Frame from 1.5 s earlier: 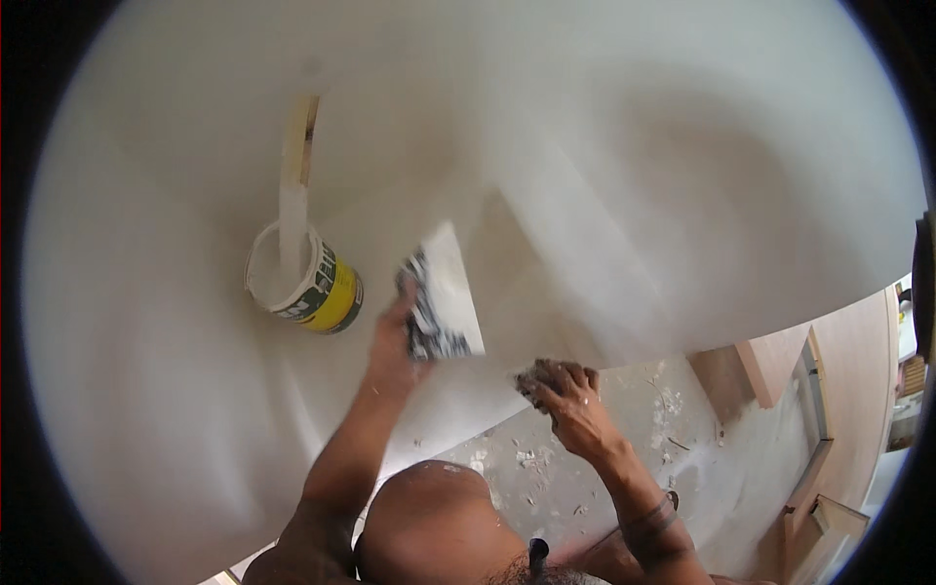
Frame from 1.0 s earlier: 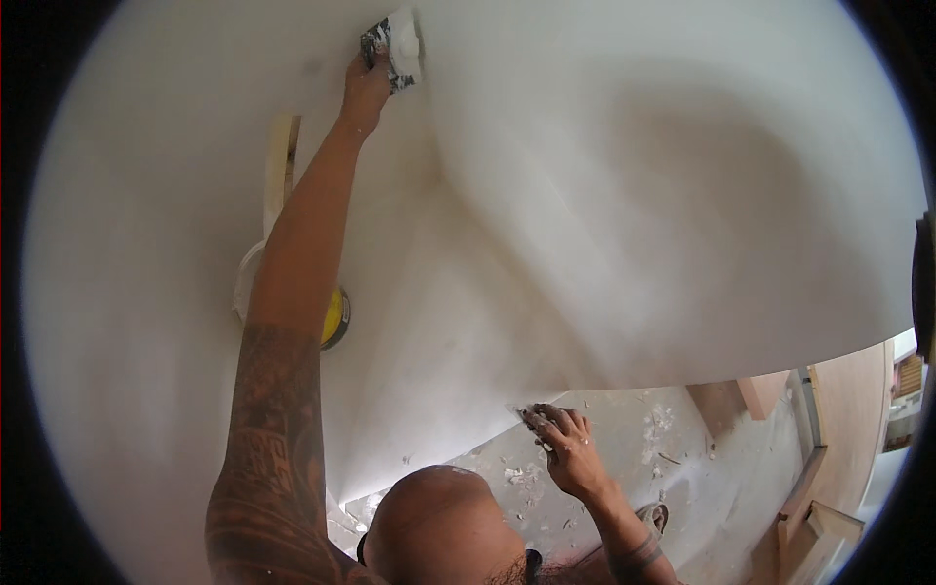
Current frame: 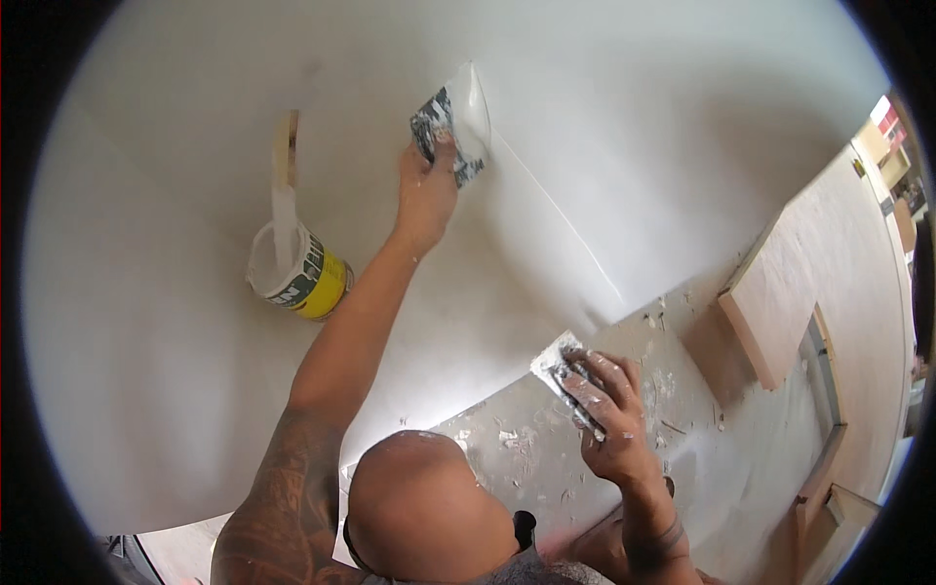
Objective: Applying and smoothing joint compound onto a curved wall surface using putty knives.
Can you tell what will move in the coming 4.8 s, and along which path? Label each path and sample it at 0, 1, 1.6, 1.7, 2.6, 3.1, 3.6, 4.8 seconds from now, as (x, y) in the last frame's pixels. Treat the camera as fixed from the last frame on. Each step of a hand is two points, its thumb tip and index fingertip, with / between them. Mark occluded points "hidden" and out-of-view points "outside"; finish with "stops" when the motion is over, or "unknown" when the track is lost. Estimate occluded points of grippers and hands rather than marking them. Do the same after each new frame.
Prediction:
wide metal putty scraper: (453, 127) (565, 435) (417, 180) (389, 126) (486, 130) (615, 409) (517, 360) (414, 137)
smaller shiny metal putty scraper: (567, 377) (588, 355) (657, 408) (656, 400) (760, 406) (775, 434) (535, 400) (542, 381)
left hand: (442, 130)/(455, 135) (547, 457)/(586, 429) (400, 203)/(406, 192) (371, 134)/(381, 134) (483, 151)/(486, 141) (594, 428)/(628, 397) (503, 357)/(535, 362) (408, 142)/(414, 141)
right hand: (588, 415)/(562, 380) (601, 428)/(583, 398) (682, 439)/(668, 403) (680, 438)/(668, 401) (740, 446)/(755, 416) (757, 469)/(775, 437) (537, 441)/(519, 425) (553, 405)/(541, 372)

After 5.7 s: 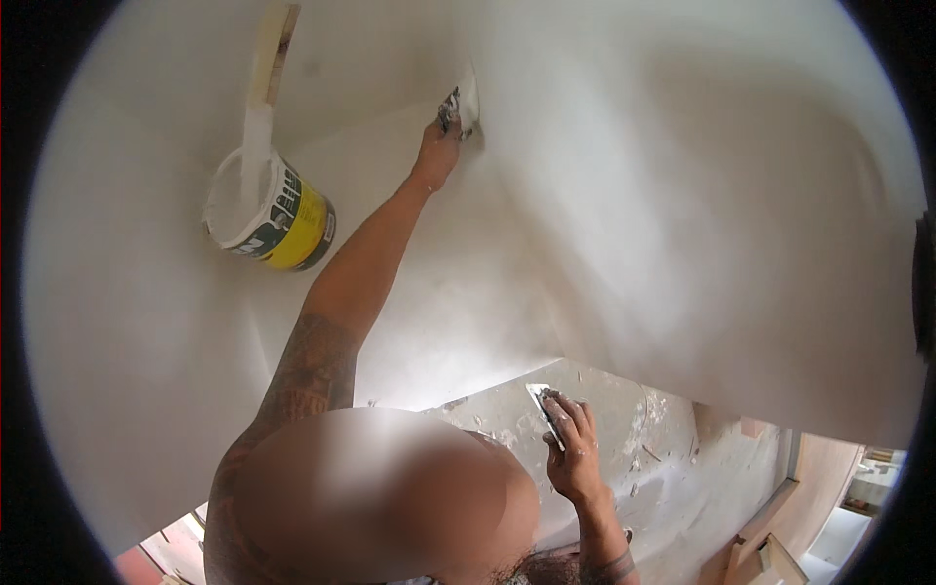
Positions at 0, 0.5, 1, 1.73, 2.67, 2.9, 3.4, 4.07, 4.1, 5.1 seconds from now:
wide metal putty scraper: (461, 107) (512, 218) (559, 412) (578, 461) (405, 135) (421, 56) (443, 31) (476, 117) (478, 124) (568, 444)
smaller shiny metal putty scraper: (546, 412) (593, 432) (695, 479) (626, 429) (538, 410) (529, 410) (521, 419) (569, 425) (575, 425) (625, 453)
left hand: (459, 115)/(461, 116) (510, 237)/(507, 218) (555, 423)/(570, 394) (550, 469)/(596, 461) (384, 149)/(405, 147) (414, 58)/(415, 64) (438, 34)/(438, 31) (469, 123)/(475, 128) (473, 131)/(478, 136) (556, 463)/(590, 433)
right hand: (548, 437)/(546, 403) (590, 455)/(599, 424) (679, 487)/(696, 452) (632, 465)/(616, 441) (555, 444)/(536, 407) (546, 444)/(527, 404) (543, 455)/(522, 413) (583, 457)/(573, 418) (589, 459)/(580, 419) (647, 479)/(642, 463)

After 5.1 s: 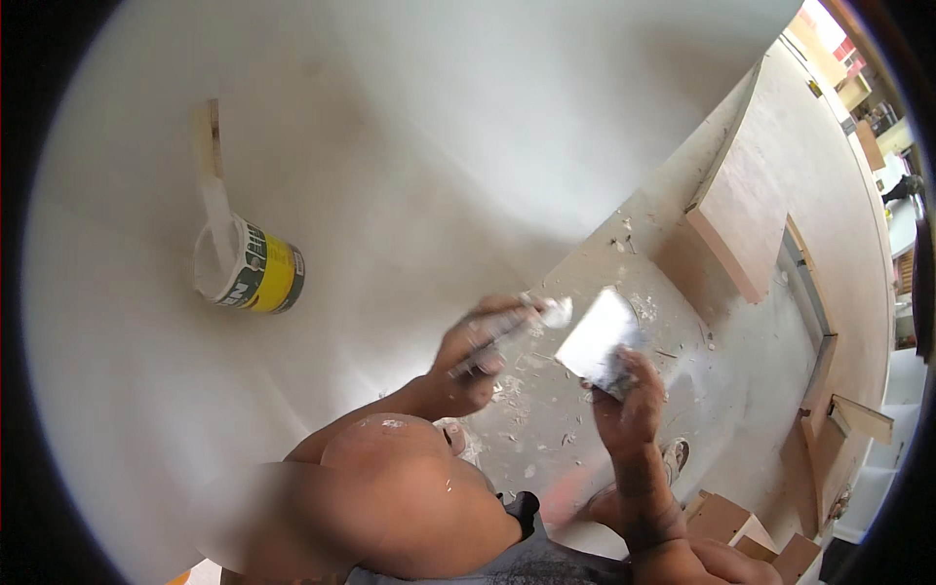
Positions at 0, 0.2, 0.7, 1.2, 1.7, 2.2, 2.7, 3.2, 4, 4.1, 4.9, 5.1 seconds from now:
wide metal putty scraper: (512, 331) (545, 367) (478, 330) (348, 208) (305, 51) (312, 61) (368, 118) (520, 267) (514, 333) (486, 336) (300, 102) (294, 48)
smaller shiny metal putty scraper: (603, 342) (584, 315) (521, 361) (508, 337) (515, 342) (516, 343) (536, 336) (640, 336) (584, 331) (607, 327) (518, 327) (521, 333)
left hand: (509, 351)/(528, 314) (541, 387)/(568, 361) (452, 307)/(477, 313) (318, 215)/(339, 203) (298, 51)/(302, 52) (308, 61)/(313, 61) (364, 123)/(371, 125) (522, 284)/(524, 261) (507, 366)/(535, 328) (493, 364)/(513, 335) (285, 105)/(294, 113) (285, 47)/(293, 54)
right hand: (637, 359)/(625, 346) (600, 343)/(575, 331) (531, 382)/(514, 359) (543, 364)/(503, 335) (544, 367)/(516, 337) (546, 364)/(514, 336) (562, 358)/(534, 330) (645, 359)/(641, 330) (614, 344)/(594, 327) (631, 352)/(621, 319) (551, 354)/(516, 320) (556, 355)/(521, 323)

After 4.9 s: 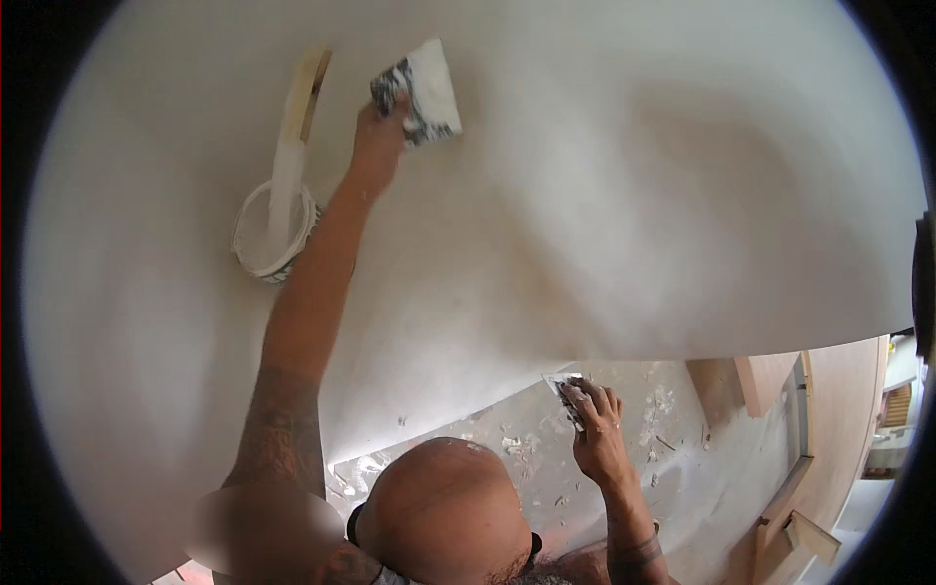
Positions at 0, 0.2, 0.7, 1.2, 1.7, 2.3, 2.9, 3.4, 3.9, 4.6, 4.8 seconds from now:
wide metal putty scraper: (420, 95) (428, 33) (436, 25) (498, 115) (631, 411) (557, 347) (523, 394) (524, 399) (478, 378) (410, 354) (423, 360)
smaller shiny metal putty scraper: (565, 396) (563, 400) (560, 412) (592, 407) (686, 434) (654, 444) (574, 407) (557, 407) (585, 406) (516, 371) (518, 390)
left hand: (405, 92)/(408, 103) (421, 29)/(423, 38) (438, 13)/(438, 25) (494, 116)/(486, 122) (621, 410)/(637, 396) (531, 356)/(540, 333) (512, 361)/(535, 369) (518, 418)/(533, 393) (479, 391)/(488, 366) (378, 342)/(399, 328) (394, 348)/(411, 333)
right hand: (585, 427)/(567, 390) (587, 428)/(568, 393) (581, 438)/(564, 405) (609, 437)/(598, 401) (689, 454)/(699, 432) (651, 464)/(666, 443) (591, 392)/(580, 398) (574, 409)/(565, 404) (586, 432)/(592, 403) (527, 388)/(514, 374) (517, 410)/(508, 396)

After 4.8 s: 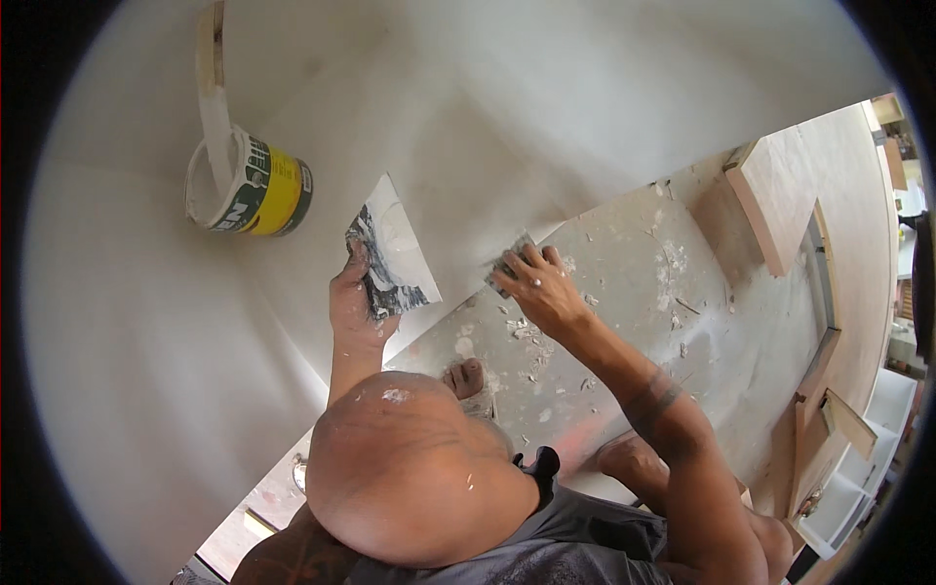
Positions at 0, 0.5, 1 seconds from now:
wide metal putty scraper: (392, 252) (486, 300) (499, 280)
smaller shiny metal putty scraper: (510, 265) (530, 245) hidden
left hand: (358, 247)/(373, 226) (481, 277)/(498, 272) (463, 250)/(483, 250)
right hand: (514, 287)/(501, 273) (541, 223)/(530, 234) (513, 267)/(513, 251)

